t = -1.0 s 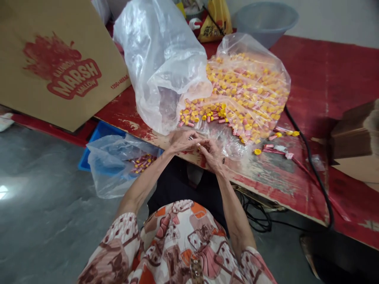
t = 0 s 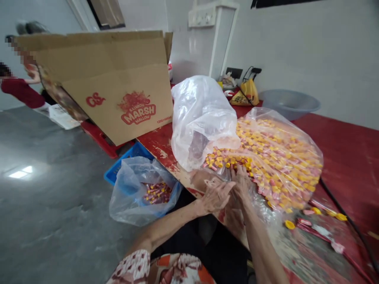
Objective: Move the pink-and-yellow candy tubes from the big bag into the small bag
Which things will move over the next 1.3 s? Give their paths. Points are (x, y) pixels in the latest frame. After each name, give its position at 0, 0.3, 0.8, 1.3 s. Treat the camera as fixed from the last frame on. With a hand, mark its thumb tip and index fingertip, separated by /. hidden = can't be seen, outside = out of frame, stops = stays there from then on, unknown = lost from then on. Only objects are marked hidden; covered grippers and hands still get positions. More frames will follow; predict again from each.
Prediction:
left hand: (227, 196)/(235, 183) (201, 185)/(207, 175) (188, 155)/(190, 155) (205, 140)/(203, 136)
right hand: (233, 167)/(232, 167) (233, 169)/(231, 165) (232, 167)/(229, 162) (242, 177)/(239, 176)

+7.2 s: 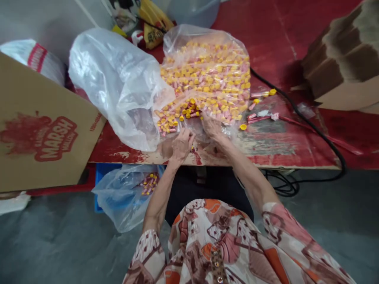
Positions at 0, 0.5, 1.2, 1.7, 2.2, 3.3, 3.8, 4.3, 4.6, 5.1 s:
translucent white plastic bag: (120, 88) (120, 88) (122, 86) (125, 90) (130, 87) (119, 90) (117, 89) (120, 74) (121, 75) (122, 77)
pink candy tube with yellow cap: hidden (195, 130) (193, 133) (198, 134) hidden (208, 129) (206, 130) (203, 130) (203, 130) hidden
left hand: (194, 134)/(191, 138) (181, 140)/(181, 143) (140, 142)/(142, 141) (145, 112)/(150, 114) (157, 134)/(161, 130) (151, 134)/(155, 135) (161, 134)/(160, 137) (140, 103)/(147, 110) (157, 124)/(155, 123) (164, 123)/(166, 125)
right hand: (205, 115)/(202, 118) (189, 127)/(191, 131) (186, 131)/(189, 136) (187, 129)/(192, 134) unknown

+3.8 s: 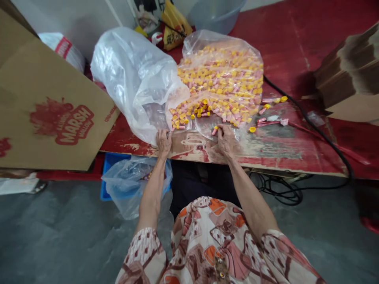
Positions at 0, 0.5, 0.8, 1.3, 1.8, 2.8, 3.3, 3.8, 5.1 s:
translucent white plastic bag: (136, 83) (140, 70) (141, 70) (142, 74) stops
left hand: (171, 129)/(170, 132) (156, 98)/(161, 106) (170, 119)/(167, 118) (176, 119)/(177, 121) (175, 130)/(177, 126) (172, 122)/(169, 125) (174, 95)/(169, 106) (181, 98)/(176, 102) unknown
right hand: (220, 128)/(215, 128) (219, 127)/(218, 121) (218, 128)/(214, 124) (202, 133)/(198, 126) (190, 130)/(193, 121) (185, 129)/(183, 120) (188, 119)/(186, 121) (188, 122)/(184, 125) (199, 132)/(195, 125)

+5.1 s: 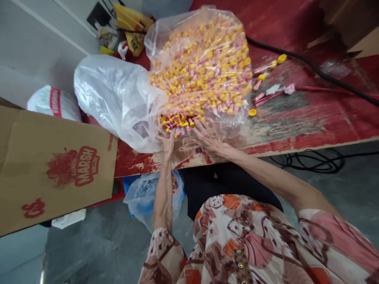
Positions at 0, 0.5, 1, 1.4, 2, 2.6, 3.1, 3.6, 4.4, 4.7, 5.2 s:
right hand: (193, 135)/(188, 128) (199, 124)/(194, 124) (213, 135)/(208, 134) (234, 136)/(228, 133) (308, 117)/(290, 106) (341, 123)/(324, 114) (356, 137)/(355, 127) outside outside outside outside

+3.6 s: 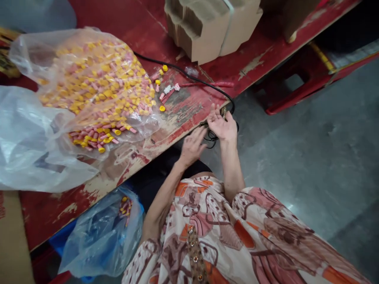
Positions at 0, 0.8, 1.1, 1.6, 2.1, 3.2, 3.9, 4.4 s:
left hand: (206, 145)/(208, 138) (208, 145)/(220, 134) (206, 144)/(215, 140) (204, 147)/(214, 144) (205, 145)/(215, 142) (206, 137)/(208, 134) (208, 138)/(211, 137) (206, 139)/(210, 138)
right hand: (225, 110)/(220, 104) (229, 107)/(222, 100) (228, 109)/(222, 100) (225, 109)/(221, 101) (221, 108)/(216, 104) (218, 108)/(215, 101) (218, 106)/(216, 98) (214, 108)/(212, 100)

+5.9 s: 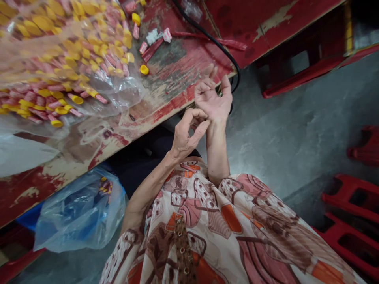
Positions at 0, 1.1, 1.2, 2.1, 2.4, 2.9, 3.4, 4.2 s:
left hand: (209, 122)/(207, 119) (201, 117)/(203, 119) (194, 114)/(200, 120) (213, 115)/(215, 102) (176, 96)/(202, 87) (104, 98)/(144, 66) (13, 142)/outside (29, 161)/(13, 156)
right hand: (225, 77)/(219, 65) (224, 83)/(221, 72) (220, 79)/(217, 70) (223, 66)/(205, 64) (183, 92)/(174, 81) (157, 101)/(162, 97) (154, 110)/(155, 111) (156, 111)/(155, 112)

